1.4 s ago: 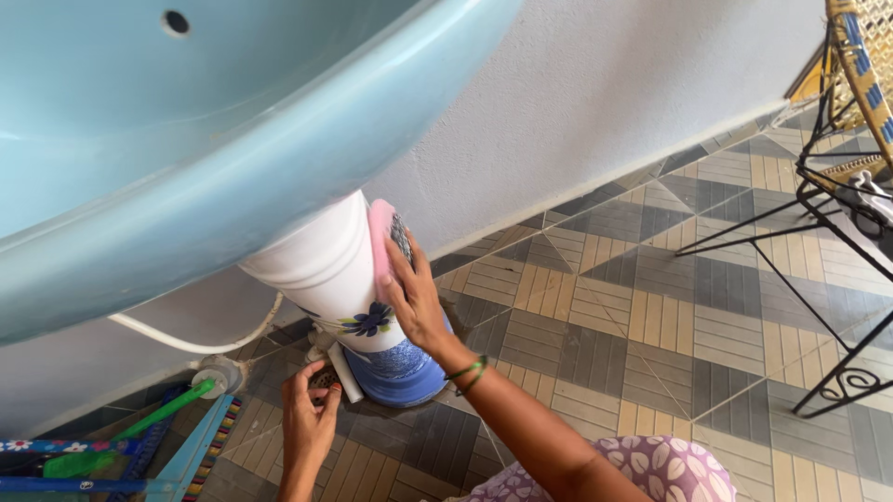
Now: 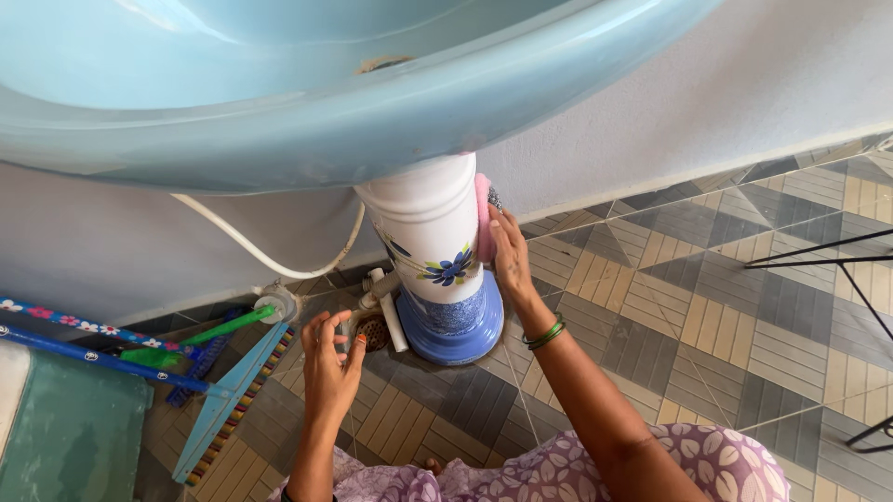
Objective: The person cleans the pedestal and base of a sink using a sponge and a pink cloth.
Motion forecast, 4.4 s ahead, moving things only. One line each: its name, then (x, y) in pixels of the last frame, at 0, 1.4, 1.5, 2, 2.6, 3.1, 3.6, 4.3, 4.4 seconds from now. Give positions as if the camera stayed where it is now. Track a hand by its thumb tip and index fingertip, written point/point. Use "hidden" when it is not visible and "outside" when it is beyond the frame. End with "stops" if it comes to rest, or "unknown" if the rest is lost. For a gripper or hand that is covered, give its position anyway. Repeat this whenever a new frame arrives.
pink cloth with steel scrubber: (487, 215) (480, 226) (476, 215) (476, 259) (480, 289) (467, 226) (475, 291) (453, 259) (468, 221)
left hand: (362, 337)/(347, 314) (376, 344)/(362, 319) (378, 342)/(363, 318) (380, 345)/(365, 321) (390, 351)/(378, 325) (390, 355)/(377, 331) (394, 354)/(380, 328) (389, 351)/(374, 324) (387, 353)/(371, 326)
right hand: (497, 228)/(491, 213) (498, 251)/(491, 222) (480, 263)/(487, 219) (483, 249)/(470, 246) (482, 274)/(479, 266) (453, 257)/(478, 227) (472, 286)/(483, 270) (435, 280)/(437, 261) (465, 246)/(471, 215)

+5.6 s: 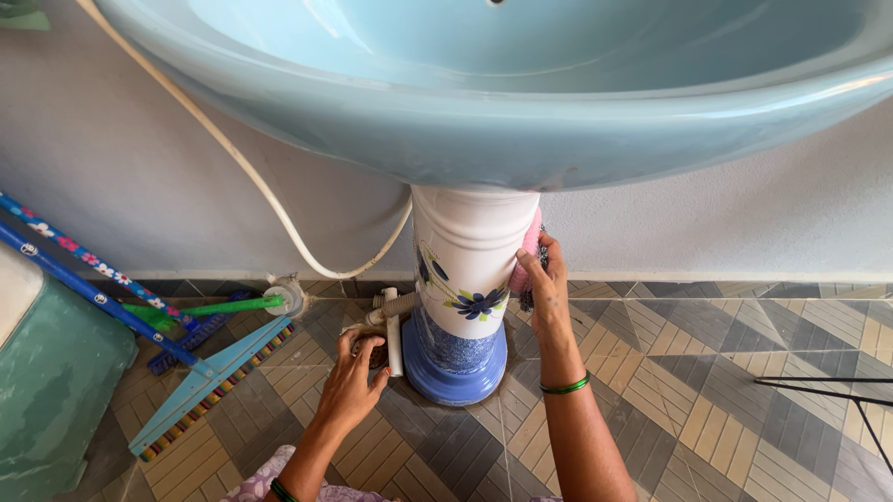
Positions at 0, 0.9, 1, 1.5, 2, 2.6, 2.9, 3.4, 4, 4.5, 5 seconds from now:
pink cloth with steel scrubber: (532, 254) (458, 297) (446, 312) (515, 269) (499, 333) (506, 304) (519, 272) (501, 324) (543, 229) (546, 224) (500, 260)
left hand: (388, 371)/(378, 339) (393, 369)/(383, 337) (394, 367)/(384, 335) (404, 368)/(394, 336) (430, 368)/(421, 335) (430, 376)/(424, 343) stops
right hand: (522, 254)/(531, 233) (436, 331)/(434, 313) (434, 351)/(426, 331) (477, 301)/(482, 277) (501, 329)/(499, 318) (508, 305)/(502, 306) (539, 272)/(531, 259) (515, 307)/(504, 310) (535, 282)/(563, 220) (535, 264)/(568, 213) (471, 302)/(489, 277)

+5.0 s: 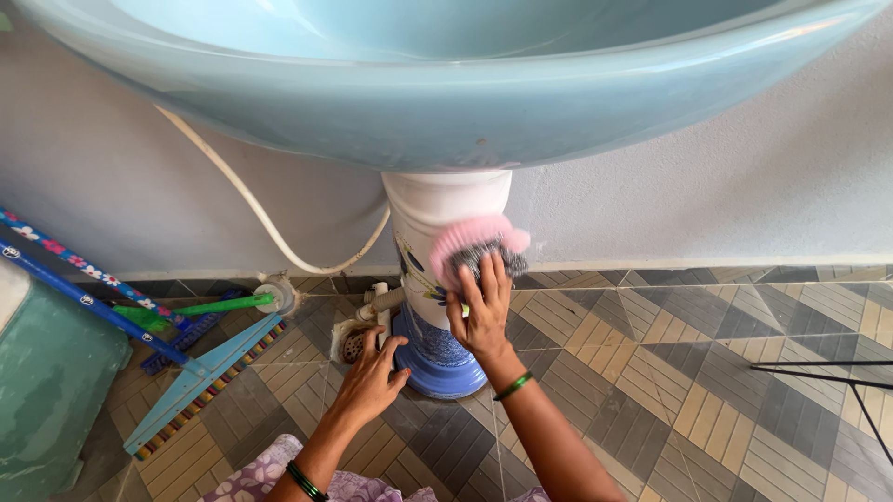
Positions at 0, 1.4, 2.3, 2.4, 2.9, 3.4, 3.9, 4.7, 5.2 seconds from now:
pink cloth with steel scrubber: (477, 250) (438, 354) (508, 234) (500, 261) (494, 289) (488, 286) (437, 309) (489, 311) (495, 264)
left hand: (407, 372)/(401, 340) (413, 374)/(407, 342) (407, 358)/(395, 322) (411, 360)/(397, 316) (430, 372)/(420, 312) (423, 368)/(405, 308) (419, 356)/(394, 300) (432, 361)/(407, 302) (426, 362)/(407, 306)
right hand: (450, 294)/(465, 267) (435, 388)/(419, 364) (507, 261)/(521, 230) (504, 276)/(512, 254) (505, 280)/(487, 282) (451, 318)/(470, 291) (428, 352)/(418, 331) (464, 339)/(464, 316) (468, 297)/(469, 273)

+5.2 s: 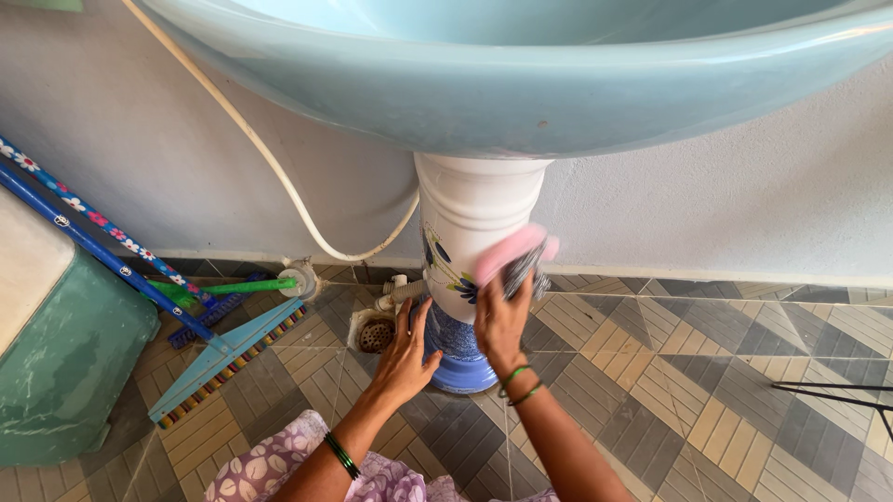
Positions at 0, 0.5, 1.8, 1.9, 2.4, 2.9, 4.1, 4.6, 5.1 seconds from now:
pink cloth with steel scrubber: (515, 259) (501, 290) (491, 270) (477, 288) (450, 308) (441, 287) (422, 246) (412, 222) (431, 224)
left hand: (440, 352)/(425, 296) (446, 350)/(429, 291) (432, 352)/(416, 299) (432, 350)/(415, 299) (442, 338)/(417, 303) (437, 299)/(414, 281) (414, 235)/(414, 232) (418, 236)/(399, 211) (454, 246)/(413, 220)
right hand: (486, 290)/(489, 266) (467, 315)/(471, 293) (452, 301)/(455, 276) (448, 317)/(448, 293) (445, 346)/(440, 327) (425, 356)/(424, 324) (590, 410)/(586, 392) (581, 421)/(577, 400) (582, 418)/(580, 399)

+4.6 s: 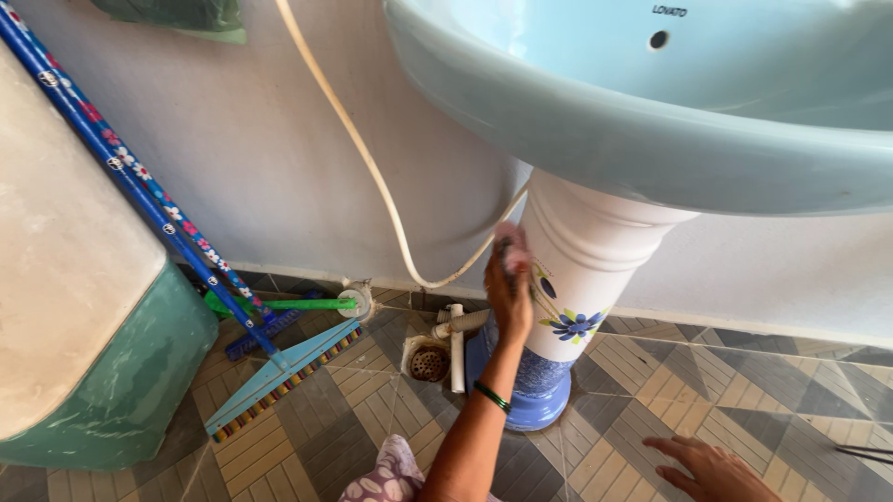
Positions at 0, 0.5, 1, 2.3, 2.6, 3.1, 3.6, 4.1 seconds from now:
pink cloth with steel scrubber: (512, 251) (545, 257) (493, 324) (484, 350) (485, 318) (518, 236) (553, 237) (567, 244)
left hand: (522, 266)/(496, 239) (570, 281)/(523, 250) (499, 311)/(480, 310) (488, 345)/(470, 349) (491, 313)/(479, 307) (525, 253)/(507, 225) (566, 267)/(533, 220) (589, 279)/(568, 229)

